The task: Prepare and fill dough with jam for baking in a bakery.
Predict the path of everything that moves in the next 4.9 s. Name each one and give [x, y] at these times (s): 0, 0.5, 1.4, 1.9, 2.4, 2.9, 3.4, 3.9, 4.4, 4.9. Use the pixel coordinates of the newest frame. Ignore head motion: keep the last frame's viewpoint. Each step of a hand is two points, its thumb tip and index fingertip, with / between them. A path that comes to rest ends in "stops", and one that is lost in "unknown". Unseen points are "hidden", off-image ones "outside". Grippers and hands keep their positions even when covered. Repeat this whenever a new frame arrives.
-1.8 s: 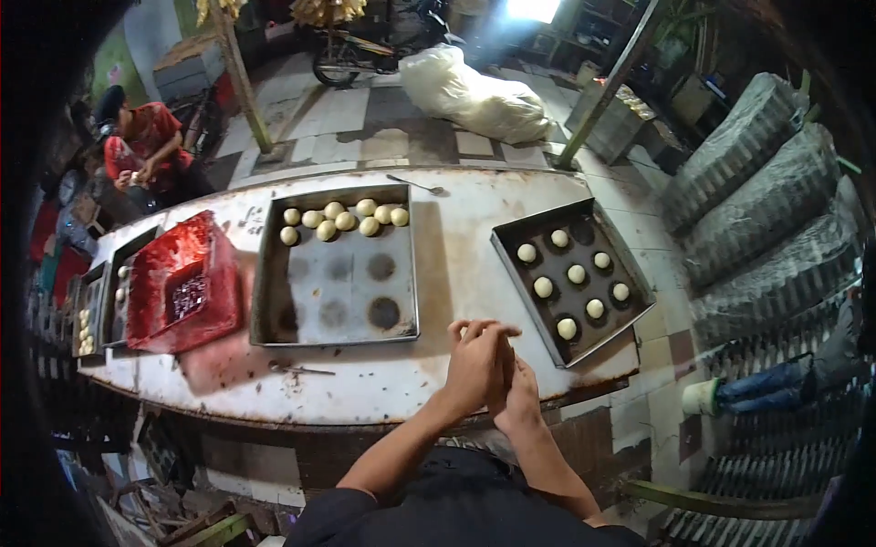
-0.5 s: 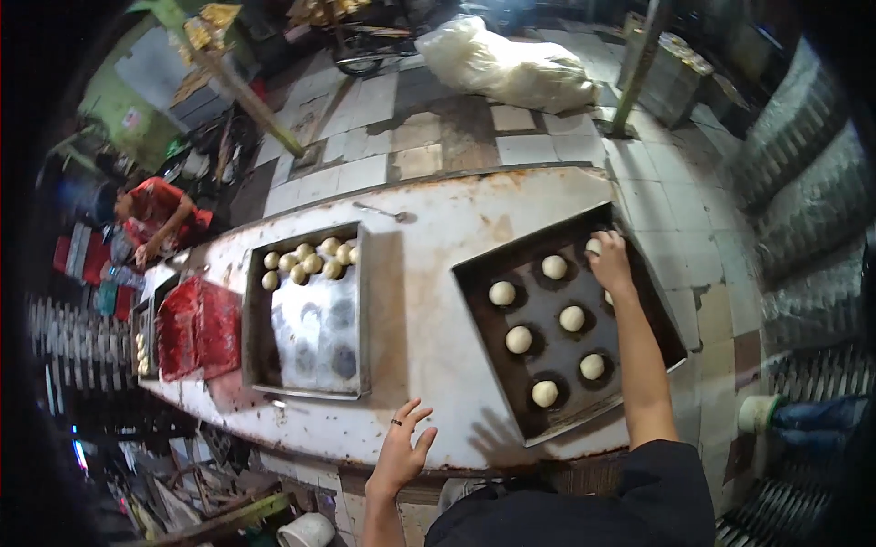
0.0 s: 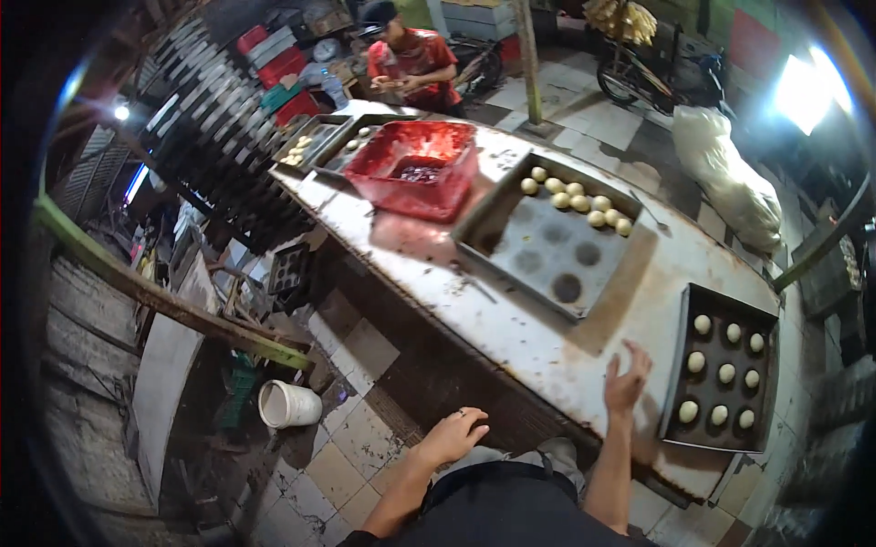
metal spoon: [478, 287] [468, 282] [429, 161] [435, 181] [458, 184] [694, 391] [704, 410] [625, 300] [521, 273] [516, 305]
round dough ball: [530, 186] [530, 186] [530, 186] [530, 186] [530, 186] [530, 186] [530, 186] [530, 186] [530, 186] [535, 211]
left hand: [485, 427]/[483, 415] [403, 365]/[412, 358] [354, 326]/[357, 331] [347, 330]/[349, 335] [373, 314]/[377, 316] [421, 389]/[421, 394] [414, 347]/[416, 351] [421, 339]/[417, 347] [511, 227]/[513, 225] [537, 212]/[542, 218]
right hand: [623, 358]/[631, 343] [498, 305]/[500, 302] [445, 169]/[445, 168] [452, 178]/[458, 178] [485, 199]/[482, 198] [692, 422]/[693, 419] [709, 427]/[708, 426] [616, 332]/[619, 325] [513, 298]/[519, 296] [501, 333]/[511, 328]

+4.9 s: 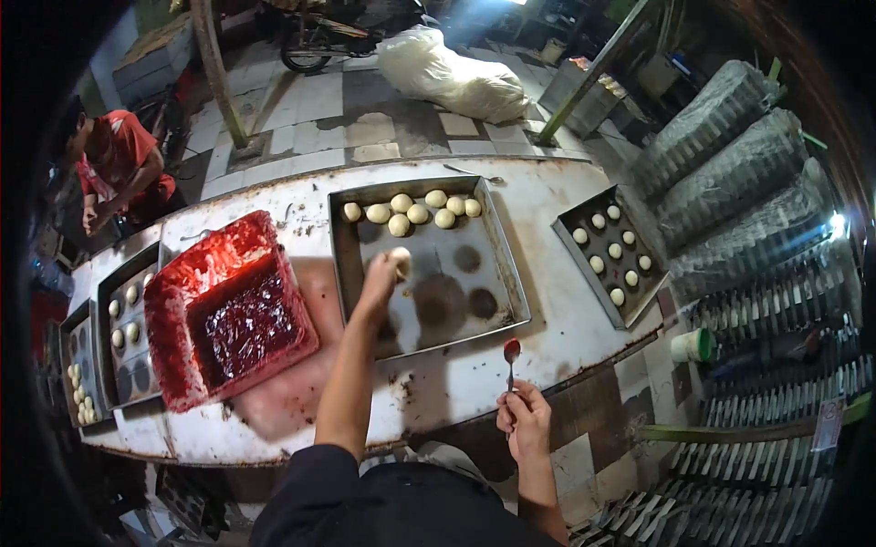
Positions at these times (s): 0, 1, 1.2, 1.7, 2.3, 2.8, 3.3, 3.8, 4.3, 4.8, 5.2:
metal spoon: [511, 369] [250, 324] [254, 328] [261, 336] [234, 399] [378, 377] [388, 384] stops
round dough ball: [400, 260] [282, 424] [262, 427] [247, 425] [253, 401] [304, 438] outside outside outside [530, 486] [516, 442]
left hand: [398, 257]/[402, 258] [271, 421]/[288, 414] [256, 422]/[273, 419] [241, 420]/[254, 418] [243, 403]/[255, 392] [300, 448]/[295, 429] outside/[301, 544] outside outside [541, 488]/[539, 484] [561, 420]/[554, 398]
right hand: [512, 395]/[512, 384] [277, 326]/[268, 321] [271, 304]/[273, 302] [266, 327]/[267, 326] [244, 408]/[244, 400] [387, 382]/[383, 376] outside outside outside [543, 485]/[535, 482] [552, 414]/[536, 416]

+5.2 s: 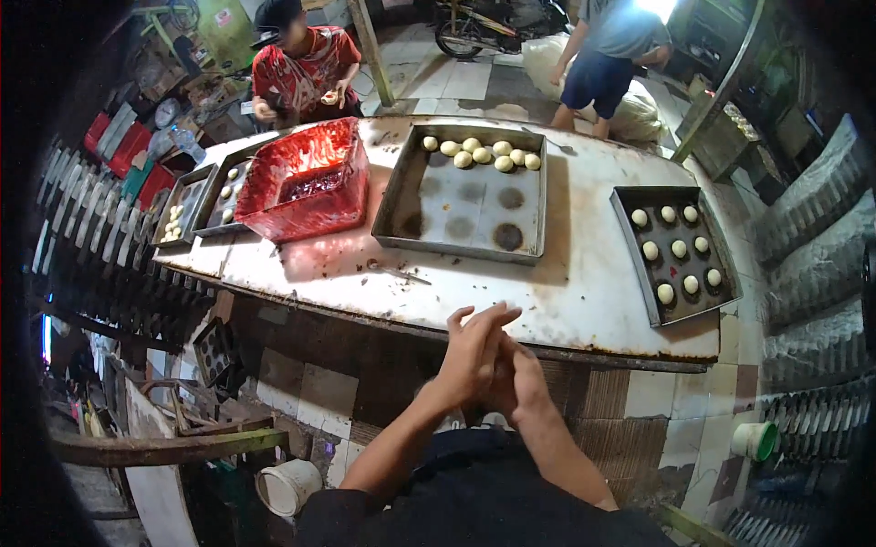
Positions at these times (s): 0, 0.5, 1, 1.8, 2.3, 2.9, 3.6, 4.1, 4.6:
round dough ball: [459, 356] [463, 272] [457, 228] [457, 228] [457, 228] hidden hidden hidden hidden
left hand: [499, 334]/[500, 307] [440, 255]/[451, 243] [435, 228]/[430, 212] [470, 253]/[448, 224] [463, 421]/[423, 377] outside [171, 392]/[180, 376] [176, 411]/[177, 418] [185, 425]/[175, 436]
right hand: [505, 340]/[488, 333] [464, 247]/[451, 240] [487, 266]/[481, 241] [570, 277]/[568, 270] [423, 368]/[404, 358] outside/[150, 513] [111, 357]/[114, 351] [124, 342]/[124, 341] [147, 379]/[151, 379]

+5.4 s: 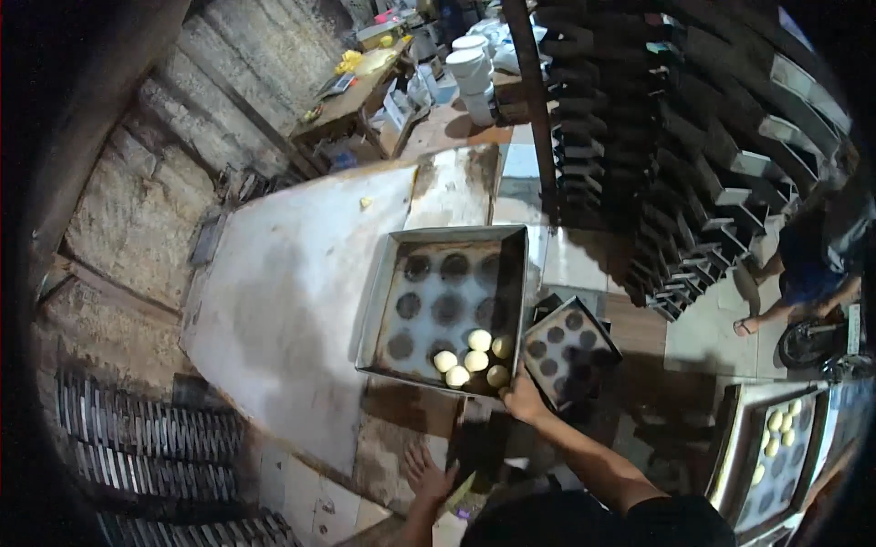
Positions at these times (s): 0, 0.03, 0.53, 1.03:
square metal baking tray: [443, 310] [439, 318] [417, 353] [417, 353]
pair of dough balls: [452, 368] [444, 382] [383, 446] [398, 438]
handful of dough balls: [486, 354] [481, 367] [402, 455] [431, 431]
left hand: [455, 462]/[420, 444] [453, 459]/[419, 442] [433, 430]/[410, 404] [431, 421]/[422, 402]
right hand: [509, 378]/[527, 348] [503, 396]/[521, 364] [448, 435]/[433, 409] [442, 423]/[439, 407]

